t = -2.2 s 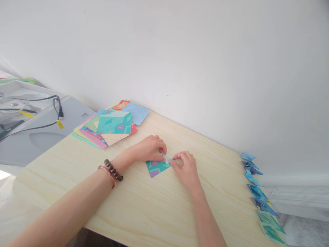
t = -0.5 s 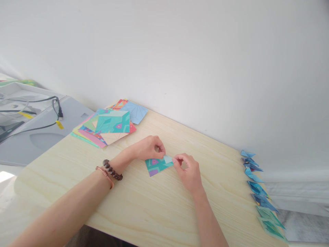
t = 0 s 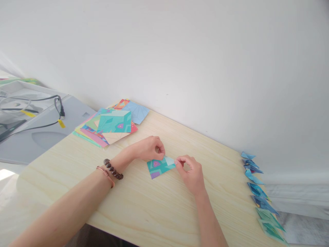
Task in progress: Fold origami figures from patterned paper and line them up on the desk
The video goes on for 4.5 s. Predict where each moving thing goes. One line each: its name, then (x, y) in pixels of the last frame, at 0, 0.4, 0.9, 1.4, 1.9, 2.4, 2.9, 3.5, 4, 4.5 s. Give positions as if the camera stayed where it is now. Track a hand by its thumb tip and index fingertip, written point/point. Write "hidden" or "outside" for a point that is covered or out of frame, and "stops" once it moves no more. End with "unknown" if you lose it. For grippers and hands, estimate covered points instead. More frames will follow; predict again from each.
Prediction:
teal patterned origami paper: (160, 166) (162, 163) (157, 166) (161, 168) (172, 144) (172, 144) (172, 147) (173, 147) stops
left hand: (161, 156)/(163, 157) (165, 153)/(167, 156) (166, 156)/(165, 159) (166, 157)/(168, 158) (169, 141)/(165, 138) (167, 141)/(164, 140) (166, 152)/(169, 151) (169, 151)/(174, 146) (168, 152)/(173, 148) (170, 150)/(168, 151)
right hand: (177, 162)/(176, 164) (180, 160)/(179, 162) (179, 161)/(175, 165) (180, 158)/(178, 158) (174, 160)/(170, 153) (177, 157)/(172, 154) (176, 159)/(174, 156) (177, 156)/(173, 155) (179, 154)/(176, 156) (176, 151)/(177, 156)

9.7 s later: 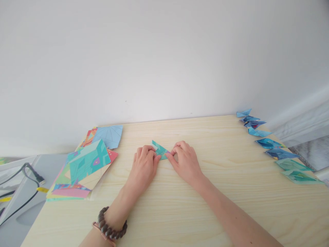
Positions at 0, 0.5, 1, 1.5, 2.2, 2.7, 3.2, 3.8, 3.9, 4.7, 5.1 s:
left hand: (159, 157)/(156, 160) (160, 156)/(158, 159) (159, 157)/(157, 160) (159, 157)/(156, 157) (159, 157)/(157, 154) stops
right hand: (169, 154)/(172, 156) (169, 154)/(172, 156) (169, 153)/(172, 156) (169, 153)/(173, 156) (171, 154)/(172, 153) (168, 157)/(172, 155) (171, 156)/(173, 154) (177, 155)/(175, 153) (174, 155)/(174, 152) (168, 158)/(173, 153) (175, 155)/(175, 151)

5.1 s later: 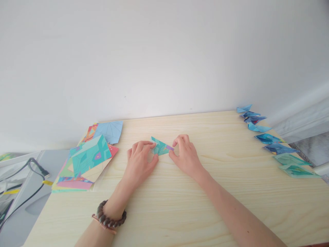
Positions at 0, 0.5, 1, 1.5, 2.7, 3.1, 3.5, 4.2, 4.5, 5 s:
teal patterned origami paper: (161, 148) (160, 148) (161, 149) (162, 153) (163, 154) (162, 154) (162, 154) (161, 155) (161, 156) (161, 158)
left hand: (155, 155)/(157, 147) (159, 154)/(157, 146) (154, 153)/(157, 147) (152, 153)/(157, 143) (154, 155)/(160, 153) (145, 161)/(158, 156) (140, 166)/(157, 155) (141, 167)/(154, 155) (142, 166)/(152, 156) (142, 167)/(156, 155)
right hand: (174, 150)/(174, 146) (170, 152)/(173, 149) (174, 149)/(171, 144) (169, 155)/(165, 149) (169, 153)/(165, 152) (172, 156)/(166, 156) (177, 159)/(170, 154) (178, 159)/(170, 151) (178, 160)/(170, 151) (171, 161)/(164, 153)

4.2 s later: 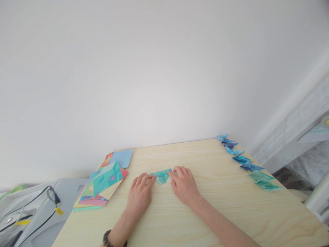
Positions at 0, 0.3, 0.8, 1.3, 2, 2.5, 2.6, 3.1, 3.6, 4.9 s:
left hand: (146, 187)/(156, 176) (147, 186)/(155, 177) (147, 187)/(158, 176) (153, 181)/(156, 173) (159, 180)/(158, 176) (159, 179)/(161, 181) (159, 178)/(160, 181) (159, 178)/(159, 172) (157, 178)/(157, 178) (158, 183)/(160, 184)
right hand: (175, 179)/(168, 173) (175, 180)/(169, 173) (169, 180)/(163, 174) (171, 179)/(167, 174) (170, 177)/(171, 177) (172, 174)/(171, 176) (172, 175)/(171, 176) (172, 176)/(172, 178) (172, 179)/(172, 179) (173, 179)/(173, 182)

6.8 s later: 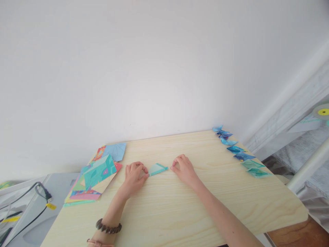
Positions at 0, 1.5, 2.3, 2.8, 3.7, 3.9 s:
left hand: (147, 174)/(147, 173) (147, 175)/(154, 173) stops
right hand: (174, 167)/(174, 166) (173, 171)/(165, 170) (165, 170)/(160, 168) (159, 168)/(161, 168) (172, 159)/(173, 161) (167, 162)/(169, 160)

